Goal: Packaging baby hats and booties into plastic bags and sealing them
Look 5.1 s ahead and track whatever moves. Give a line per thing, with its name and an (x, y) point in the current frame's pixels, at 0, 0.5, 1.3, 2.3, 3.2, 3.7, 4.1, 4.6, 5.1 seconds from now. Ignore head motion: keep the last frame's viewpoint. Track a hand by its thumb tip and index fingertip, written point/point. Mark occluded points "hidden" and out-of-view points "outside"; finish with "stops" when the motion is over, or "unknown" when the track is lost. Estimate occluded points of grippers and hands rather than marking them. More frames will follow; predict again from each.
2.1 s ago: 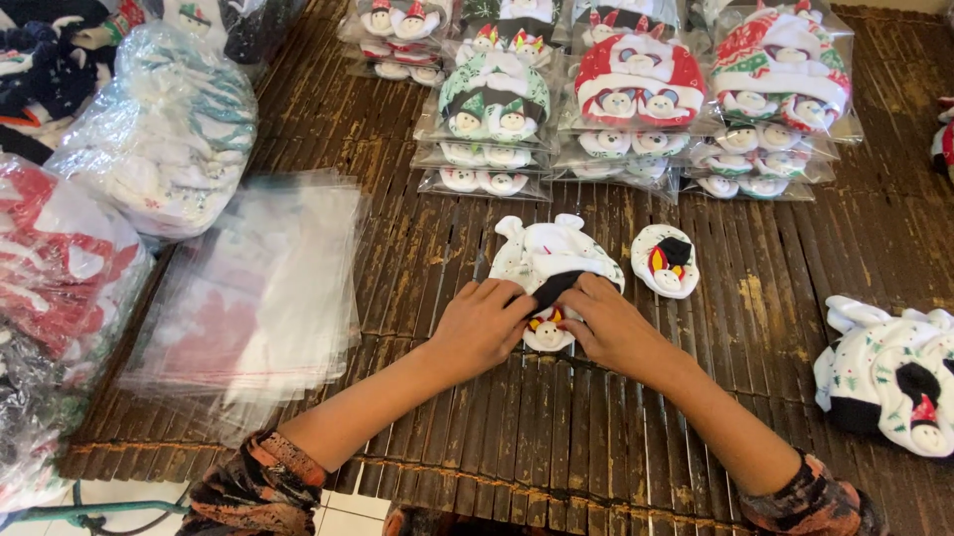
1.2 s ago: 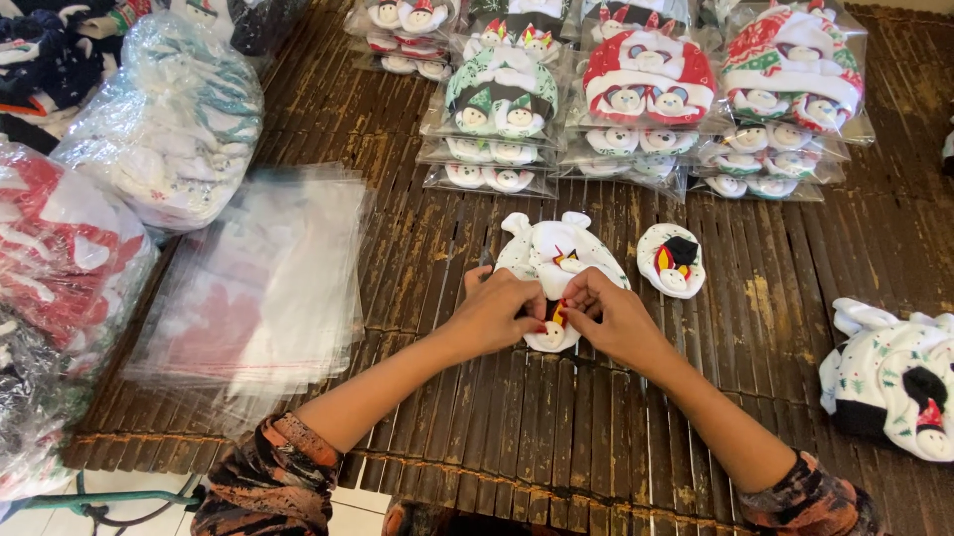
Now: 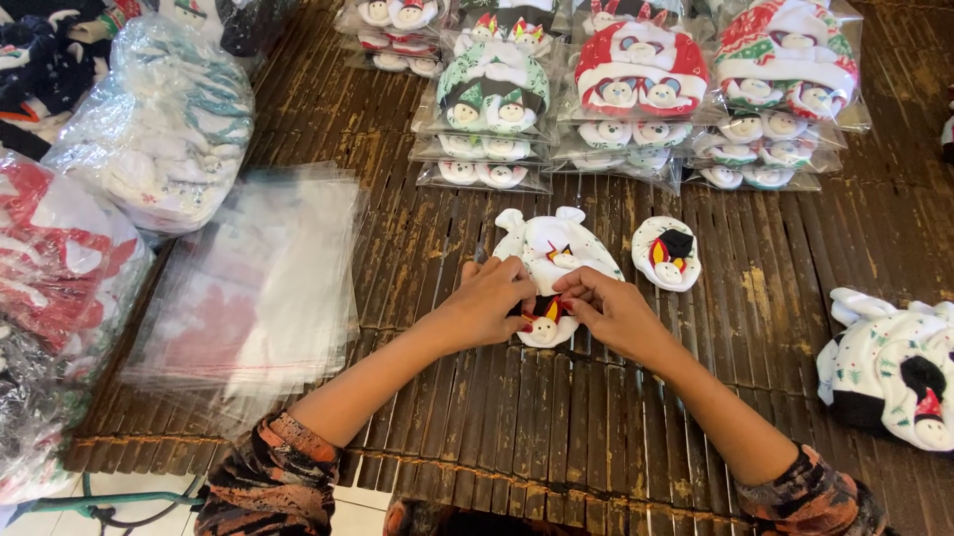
white bootie with bunny face: (546, 323) (546, 324) (551, 327) (542, 336) (562, 335) hidden hidden hidden (555, 335)
white bootie with bunny face: (666, 253) (666, 253) (665, 255) (583, 318) (610, 321) (607, 320) (609, 322) stops
left hand: (522, 326)/(523, 312) (520, 313)/(534, 302) (533, 305)/(544, 299) (586, 288)/(588, 284) (578, 317)/(589, 301) (575, 314)/(600, 303) (589, 304)/(596, 304) (585, 317)/(598, 305) (593, 323)/(608, 296)
right hand: (576, 304)/(559, 291) (627, 304)/(619, 284) (703, 267)/(686, 256) (588, 349)/(574, 325) (662, 314)/(636, 304) (632, 304)/(627, 308) (630, 310)/(624, 309) (628, 330)/(631, 322) (623, 314)/(631, 296)

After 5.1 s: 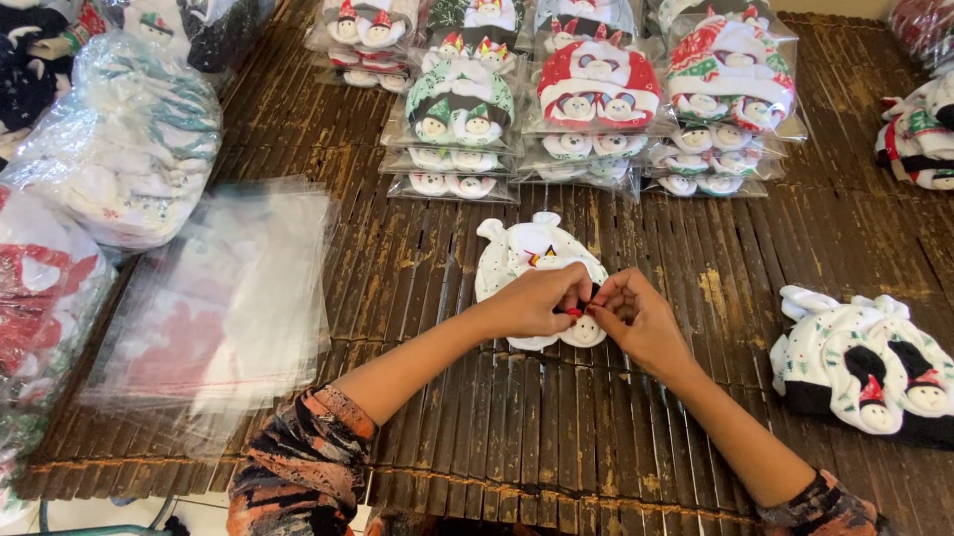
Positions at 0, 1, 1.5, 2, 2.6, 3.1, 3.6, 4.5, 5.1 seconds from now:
clear plastic bag: (218, 295) (218, 295) (218, 295) (218, 295) (218, 295) (218, 295) (221, 280) (398, 247) (419, 221)
left hand: (566, 322)/(579, 295) (509, 310)/(518, 300) (517, 336)/(513, 326) (507, 312)/(515, 283) (547, 335)/(562, 302) (460, 278)/(466, 249) (283, 325)/(274, 297) (475, 252)/(461, 207) (457, 254)/(455, 247)
right hand: (594, 313)/(601, 296) (550, 317)/(550, 318) (552, 335)/(544, 320) (545, 309)/(542, 286) (588, 294)/(577, 291) (609, 275)/(590, 265) (558, 308)/(544, 281) (483, 301)/(476, 292) (578, 271)/(614, 277)

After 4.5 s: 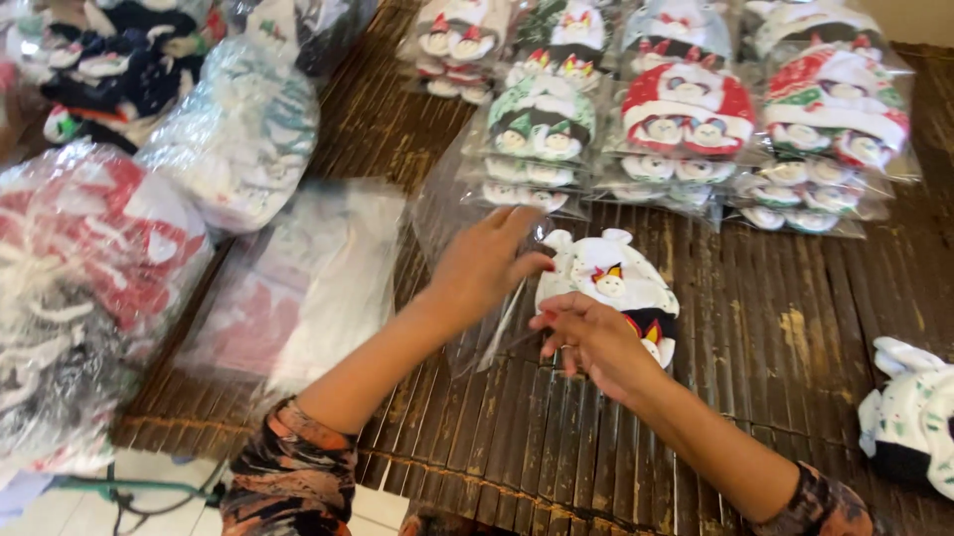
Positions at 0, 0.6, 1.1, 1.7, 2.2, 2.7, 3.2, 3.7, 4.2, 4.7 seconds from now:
white baby hat with ears and black brim: (608, 286) (608, 286) (598, 316) (591, 317) (640, 294) (602, 316) (605, 317) (579, 307) (577, 313) (609, 330)
white bootie with bunny face: (594, 343) (594, 343) (617, 389) hidden hidden hidden hidden hidden (581, 389) (572, 401)
white bootie with bunny face: (651, 345) (651, 345) (668, 358) hidden hidden hidden hidden hidden (636, 370) (632, 409)
clear plastic bag: (474, 253) (493, 228) (499, 230) (508, 252) (498, 224) (495, 257) (499, 248) (510, 279) (533, 268) (592, 300)
left hand: (551, 265)/(541, 219) (527, 265)/(526, 258) (555, 256)/(558, 250) (590, 311)/(582, 303) (550, 259)/(549, 263) (574, 289)/(579, 284) (562, 288)/(588, 269) (589, 303)/(611, 287) (605, 323)/(632, 317) (579, 410)/(601, 300)
right hand: (552, 314)/(545, 304) (651, 294)/(689, 304) (618, 321)/(632, 280) (567, 406)/(615, 346) (671, 346)/(674, 319) (639, 363)/(601, 326) (631, 362)/(606, 317) (594, 369)/(590, 315) (615, 335)/(641, 271) (646, 422)/(671, 317)

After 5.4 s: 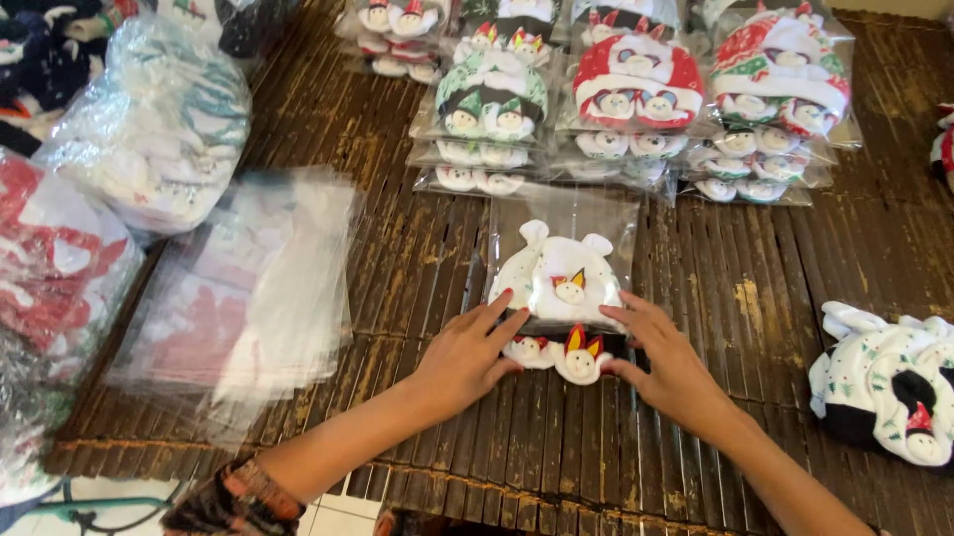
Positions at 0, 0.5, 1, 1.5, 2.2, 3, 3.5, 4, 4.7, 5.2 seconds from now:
white baby hat with ears and black brim: (558, 280) (554, 272) (551, 294) (540, 295) (542, 266) (556, 285) (553, 265) stops
white bootie with bunny face: (529, 350) (528, 335) (533, 355) (527, 368) (533, 327) hidden hidden (539, 326) (541, 337) (547, 344)
white bootie with bunny face: (581, 359) (581, 341) (584, 354) (579, 364) (580, 324) (606, 343) (596, 326) (587, 310) (594, 323) (597, 332)
clear plastic bag: (560, 256) (550, 255) (539, 269) (537, 279) (544, 274) (557, 288) (552, 289) (556, 288) stops
left hand: (518, 365)/(525, 309) (507, 343)/(507, 288) (501, 346)/(504, 320) (507, 375)/(513, 345) (546, 343)/(548, 302) (573, 361)/(590, 323) (585, 406)/(582, 316) (516, 286)/(527, 257) (509, 287)/(523, 263) (511, 293)/(521, 265)
right hand: (606, 365)/(604, 307) (608, 358)/(614, 283) (618, 346)/(619, 327) (609, 359)/(607, 327) (624, 335)/(623, 294) (559, 386)/(556, 338) (554, 349)/(543, 287) (555, 332)/(563, 324) (565, 358)/(549, 336) (574, 375)/(564, 357)

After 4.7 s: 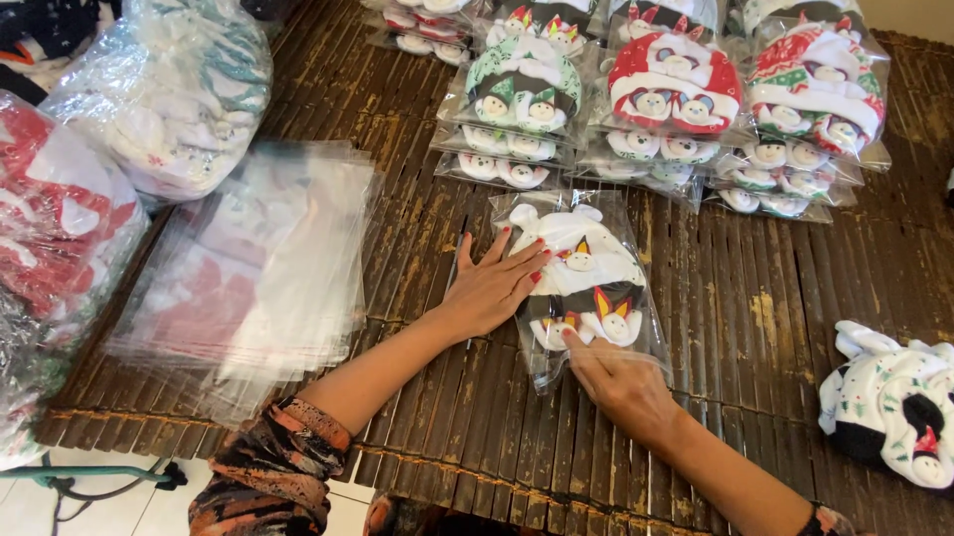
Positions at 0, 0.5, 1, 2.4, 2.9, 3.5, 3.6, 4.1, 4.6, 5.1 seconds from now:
white baby hat with ears and black brim: (577, 264) (580, 265) (580, 265) (580, 265) (580, 265) (580, 265) (580, 265) (570, 265) (580, 280) (577, 285)
white bootie with bunny face: (558, 332) (561, 339) (554, 341) (555, 334) (560, 333) (560, 333) (560, 333) (555, 334) (551, 354) (547, 355)
white bootie with bunny face: (613, 323) (614, 332) (614, 332) (614, 330) (616, 329) (609, 325) (609, 325) (606, 327) (606, 352) (608, 355)
clear plastic bag: (578, 287) (580, 289) (578, 290) (581, 289) (582, 289) (579, 291) (579, 291) (573, 289) (580, 306) (578, 311)
left hand: (530, 277)/(545, 254) (530, 284)/(541, 256) (534, 287)/(555, 254) (534, 291)/(553, 250) (533, 288)/(557, 251) (537, 271)/(547, 224) (521, 256)/(525, 229) (514, 352)/(508, 357) (558, 432)/(576, 360) (550, 406)/(580, 365)
right hand: (578, 355)/(565, 332) (584, 372)/(577, 353) (575, 357)/(567, 328) (542, 392)/(563, 324) (580, 392)/(603, 325) (672, 418)/(643, 397) (710, 370)/(689, 362) (662, 327)/(658, 335) (616, 443)/(604, 433) (549, 416)/(558, 356)

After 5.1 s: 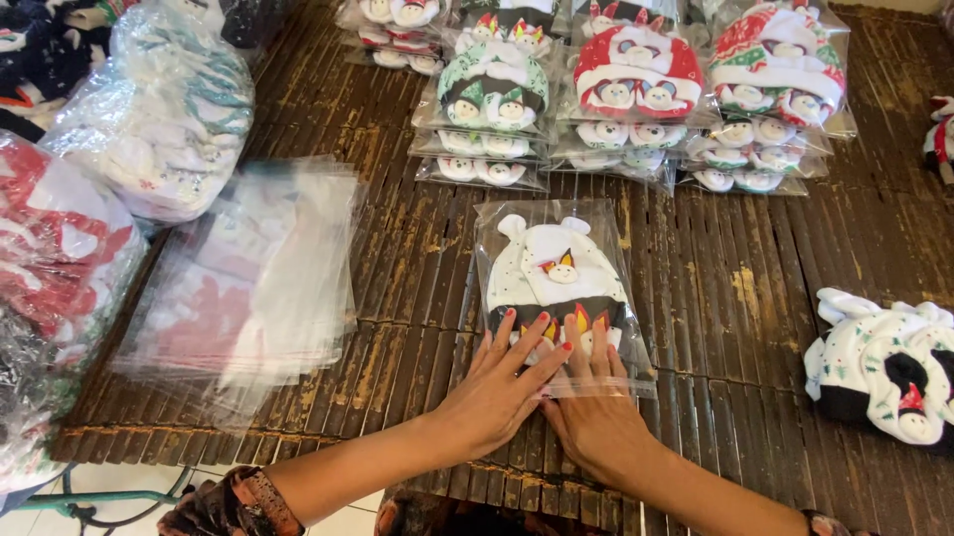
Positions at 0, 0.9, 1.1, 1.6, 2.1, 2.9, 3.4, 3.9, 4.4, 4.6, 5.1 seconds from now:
white baby hat with ears and black brim: (555, 272) (544, 266) (543, 268) (549, 258) (543, 250) (538, 248) (526, 261) (494, 144) (488, 58) (491, 45) (491, 45)
white bootie with bunny face: (534, 344) (527, 331) (527, 330) (533, 319) (521, 303) (513, 307) (504, 321) (463, 220) (458, 112) (460, 94) (460, 94)
white bootie with bunny face: (593, 339) (578, 325) (579, 325) (584, 317) (573, 304) (566, 312) (555, 329) (523, 221) (501, 116) (505, 97) (505, 97)
clear plastic bag: (559, 298) (552, 299) (551, 300) (555, 291) (546, 264) (539, 266) (529, 287) (495, 166) (486, 76) (488, 63) (488, 63)
left hand: (539, 393)/(565, 350) (468, 342)/(471, 332) (484, 341)/(481, 341) (489, 347)/(485, 344) (460, 314)/(468, 311) (482, 290)/(460, 266) (472, 312)/(467, 276) (450, 202)/(435, 168) (438, 97)/(425, 72) (428, 56)/(402, 22) (444, 65)/(431, 43)
right hand: (540, 404)/(544, 343) (686, 355)/(673, 358) (648, 322)/(643, 338) (646, 332)/(644, 339) (638, 326)/(631, 320) (608, 301)/(621, 284) (594, 338)/(602, 290) (569, 219)/(569, 178) (553, 120)/(549, 86) (560, 125)/(561, 83) (589, 239)/(587, 234)

